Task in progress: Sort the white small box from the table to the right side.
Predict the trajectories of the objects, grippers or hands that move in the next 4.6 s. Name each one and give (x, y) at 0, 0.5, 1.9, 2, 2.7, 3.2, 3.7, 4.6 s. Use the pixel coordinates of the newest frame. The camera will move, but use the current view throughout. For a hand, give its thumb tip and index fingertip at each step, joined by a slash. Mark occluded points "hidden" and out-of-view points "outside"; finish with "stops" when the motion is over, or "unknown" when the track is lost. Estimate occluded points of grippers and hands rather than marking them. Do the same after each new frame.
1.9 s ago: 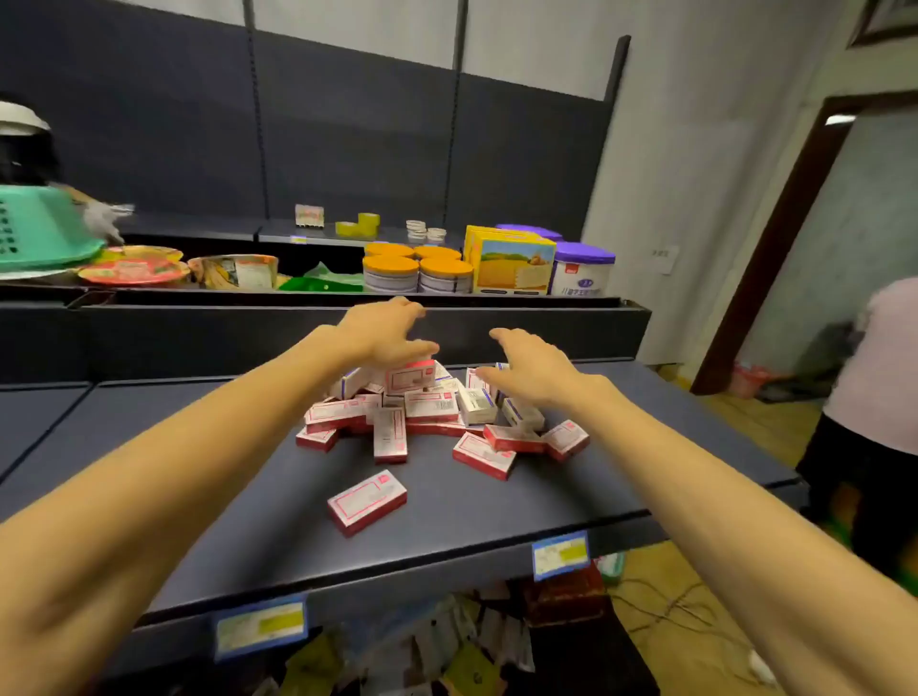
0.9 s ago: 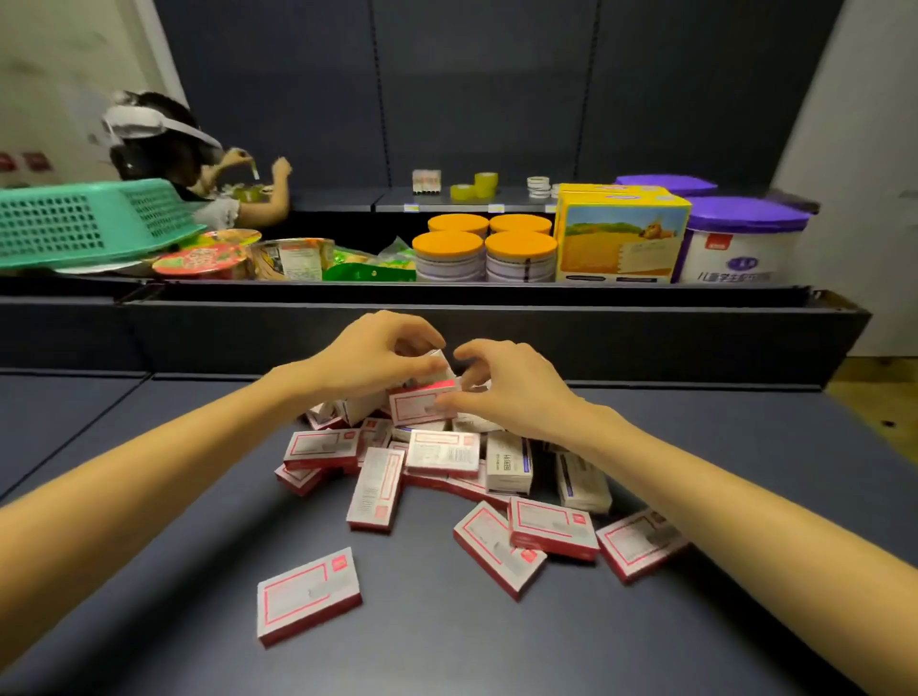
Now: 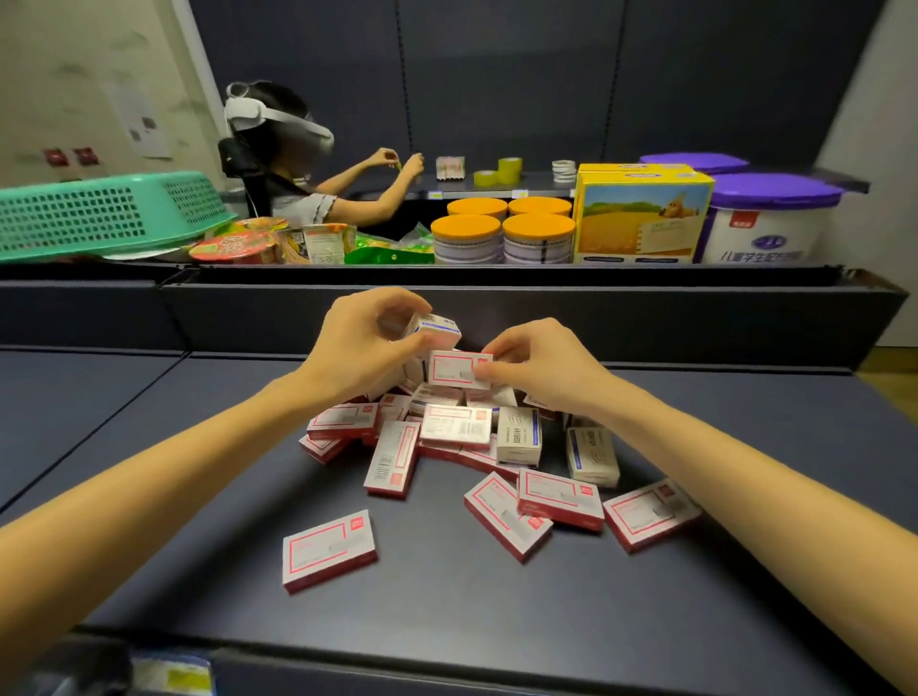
white small box with blue stripe: (435, 332) (282, 323) (669, 339) (710, 350) (754, 393) stops
red and white small box: (460, 369) (298, 390) hidden hidden hidden hidden (183, 418) (183, 418)
white small box with blue stripe: hidden hidden (360, 381) (360, 381) (360, 381) (360, 381) (299, 371) (444, 336)
white small box with blue stripe: hidden hidden (385, 369) (385, 369) (385, 369) (380, 369) (374, 368) (524, 373)
left hand: (441, 335)/(430, 312) (268, 321)/(265, 303) (683, 355)/(679, 328) (723, 367)/(723, 342) (741, 412)/(744, 379) (484, 330)/(478, 312) (330, 363)/(331, 343) (466, 364)/(460, 307)
right hand: (474, 366)/(479, 358) (309, 384)/(323, 374) (752, 383)/(793, 361) (783, 386)/(821, 363) (829, 409)/(829, 384) (552, 355)/(548, 319) (379, 379)/(373, 332) (502, 390)/(540, 360)

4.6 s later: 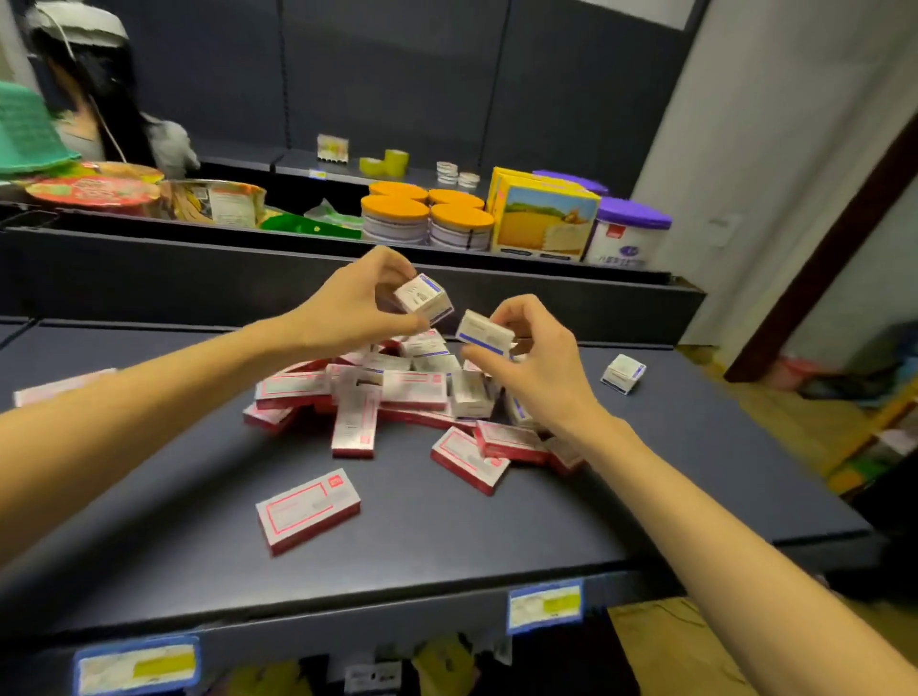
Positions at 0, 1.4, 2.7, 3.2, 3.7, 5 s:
white small box with blue stripe: (425, 299) (613, 359) stops
white small box with blue stripe: (485, 336) (660, 361) stops
white small box with blue stripe: hidden (510, 363) (626, 379) (655, 386) stops
white small box with blue stripe: (472, 393) (472, 393) (713, 389) (720, 386) (702, 374) (702, 374)
left hand: (424, 330)/(414, 278) (504, 316)/(482, 308) (655, 400)/(634, 364) (698, 403)/(657, 361) (643, 346)/(600, 338) (479, 373)/(465, 346)
right hand: (465, 351)/(495, 325) (546, 358)/(543, 323) (682, 384)/(698, 369) (681, 396)/(688, 345) (674, 357)/(669, 331) (521, 410)/(516, 380)

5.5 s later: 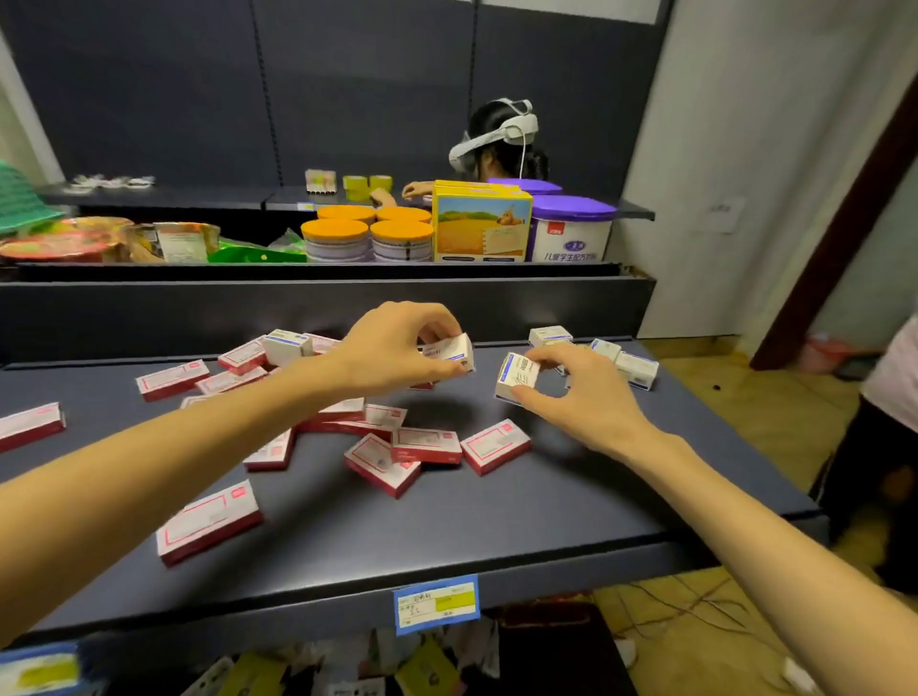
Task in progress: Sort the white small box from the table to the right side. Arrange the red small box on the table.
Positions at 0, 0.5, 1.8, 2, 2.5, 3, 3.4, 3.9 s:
white small box with blue stripe: (518, 377) (652, 392) (637, 369) (637, 369) (637, 369) (637, 369) hidden hidden
white small box with blue stripe: (449, 352) (586, 393) (600, 382) stops
red and white small box: hidden hidden (345, 397) (347, 403) (389, 362) (236, 381) outside outside
red and white small box: (418, 367) (418, 367) (418, 367) (415, 371) (447, 351) (333, 352) (121, 393) (78, 402)
left hand: (464, 369)/(460, 338) (616, 403)/(596, 379) (366, 410)/(371, 393) (361, 429)/(379, 393) (388, 386)/(385, 362) (237, 398)/(234, 366) outside outside
right hand: (514, 388)/(525, 356) (652, 398)/(655, 376) (418, 390)/(421, 339) (404, 390)/(412, 345) (434, 372)/(452, 319) (310, 385)/(336, 319) (80, 423)/(119, 367) (33, 428)/(75, 395)

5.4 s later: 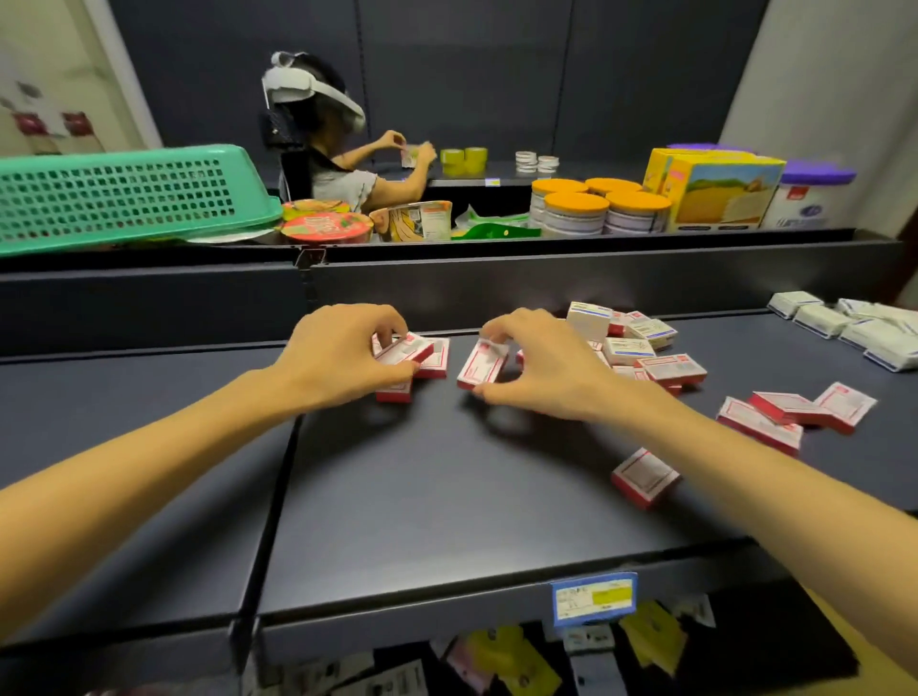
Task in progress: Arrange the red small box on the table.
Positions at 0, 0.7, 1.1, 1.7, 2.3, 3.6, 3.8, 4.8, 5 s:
red and white small box: (483, 363) (436, 373) stops
red and white small box: hidden (570, 372) (570, 372) (571, 370) (375, 413) (366, 401) stops
red and white small box: hidden (637, 397) (641, 391) (649, 382) (454, 418) (431, 405) stops
red and white small box: (671, 370) (671, 370) (671, 370) (671, 370) (671, 370) (670, 368) (658, 364) (434, 458) (434, 458)
left hand: (415, 363)/(408, 334) (384, 371)/(366, 368) (480, 364)/(473, 343) (580, 381)/(568, 354) (394, 424)/(372, 398) (576, 388)/(553, 369) (581, 392)/(546, 373) (432, 442)/(424, 416) (519, 454)/(512, 421)
right hand: (477, 389)/(484, 335) (440, 390)/(447, 358) (588, 354)/(610, 321) (631, 393)/(647, 351) (447, 427)/(456, 379) (652, 368)/(685, 358) (641, 375)/(668, 342) (506, 466)/(530, 414) (619, 458)/(643, 413)

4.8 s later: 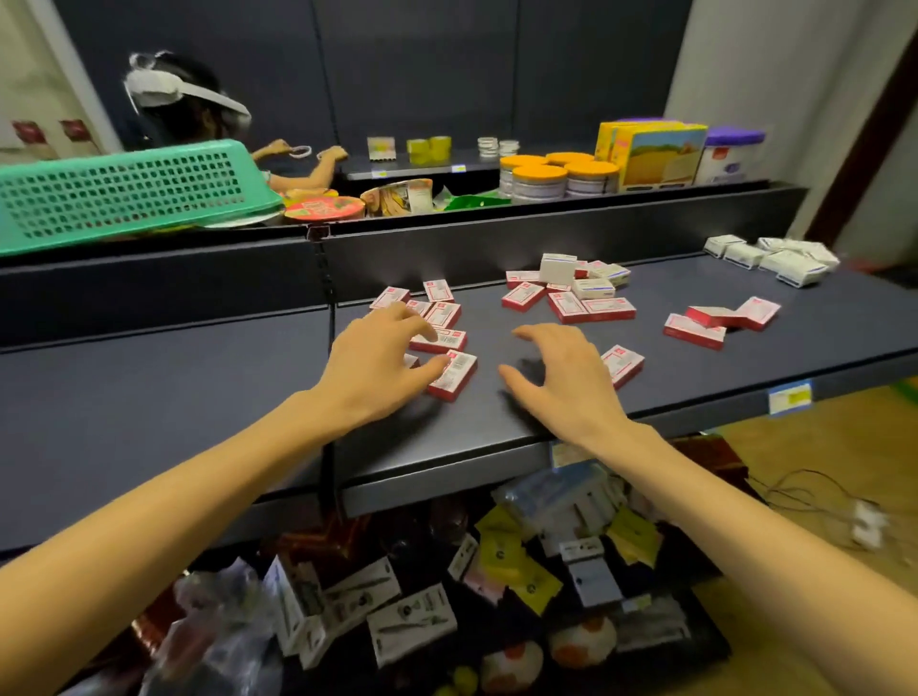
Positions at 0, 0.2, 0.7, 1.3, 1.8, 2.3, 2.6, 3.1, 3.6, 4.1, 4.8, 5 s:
red and white small box: (620, 364) (620, 364) (623, 363) (570, 365) (398, 407) (390, 400) stops
red and white small box: (694, 330) (694, 330) (694, 330) (647, 331) (486, 399) (465, 389) stops
white small box with blue stripe: (558, 268) (558, 268) (558, 268) (558, 268) (558, 268) (558, 268) (558, 268) (558, 268) (563, 276) (629, 235) (779, 238) (771, 237)
white small box with blue stripe: (592, 288) (592, 288) (592, 288) (592, 288) (592, 288) (592, 288) (592, 288) (592, 288) (624, 273) (761, 263) (854, 273) (847, 265)
left hand: (446, 354)/(435, 341) (513, 356)/(504, 337) (650, 377)/(616, 349) (587, 373)/(570, 350) (414, 420)/(403, 391) (420, 364)/(408, 356) (503, 325)/(490, 309) (559, 252)/(524, 254) (586, 256)/(557, 258) (646, 240)/(629, 235) (802, 248)/(792, 236) (795, 245)/(785, 235)
right hand: (503, 369)/(517, 332) (587, 355)/(602, 322) (701, 348)/(723, 320) (646, 337)/(662, 312) (496, 409)/(490, 363) (517, 371)/(517, 333) (596, 335)/(601, 302) (571, 287)/(611, 263) (610, 277)/(625, 244) (743, 265)/(761, 238) (836, 279)/(859, 243) (830, 275)/(846, 238)

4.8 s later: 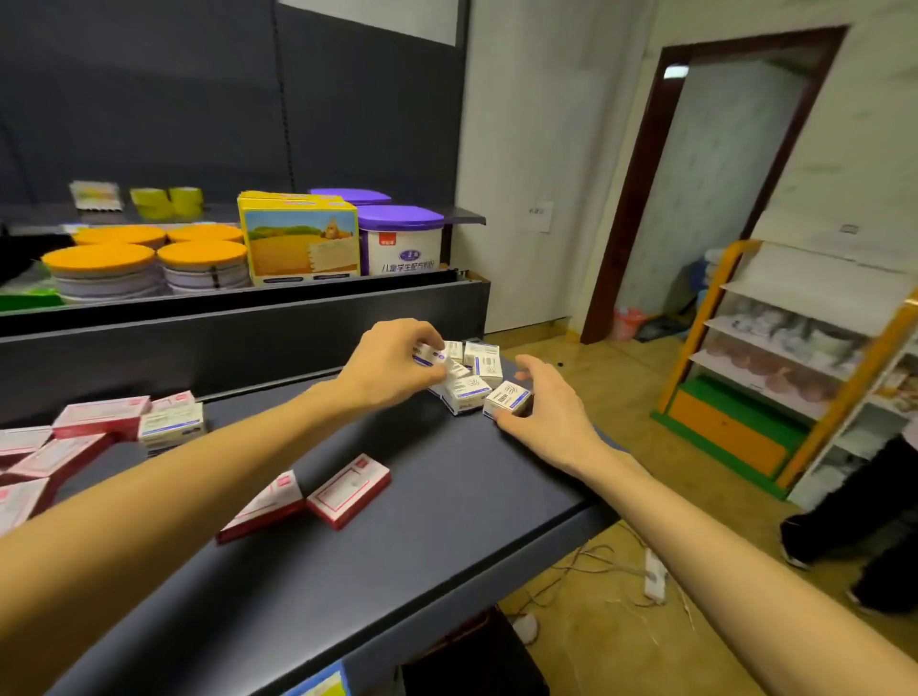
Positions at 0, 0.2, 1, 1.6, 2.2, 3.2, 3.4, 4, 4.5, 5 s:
white small box with blue stripe: (172, 426) (172, 426) (172, 426) (172, 426) (171, 426) (389, 349) (472, 333) (498, 355) (503, 359) hidden
red and white small box: (102, 416) (102, 416) (102, 416) (102, 416) (106, 417) (282, 377) (360, 368) (408, 389) (175, 460) outside
red and white small box: (261, 507) (261, 507) (261, 507) (261, 507) (261, 507) (261, 507) (261, 507) (261, 507) (261, 507) (55, 531)
left hand: (447, 370)/(442, 352) (452, 361)/(445, 347) (413, 383)/(399, 356) (106, 477)/(65, 438) (106, 440)/(85, 397) (301, 390)/(273, 367) (377, 378)/(352, 358) (432, 397)/(397, 382) (215, 464)/(154, 465) outside
right hand: (491, 408)/(518, 358) (491, 399)/(511, 348) (479, 388)/(488, 347) (275, 429)/(273, 371) (179, 447)/(174, 394) (392, 364)/(398, 335) (469, 347)/(475, 324) (483, 361)/(482, 335) (287, 435)/(280, 399) (59, 545)/(79, 503)

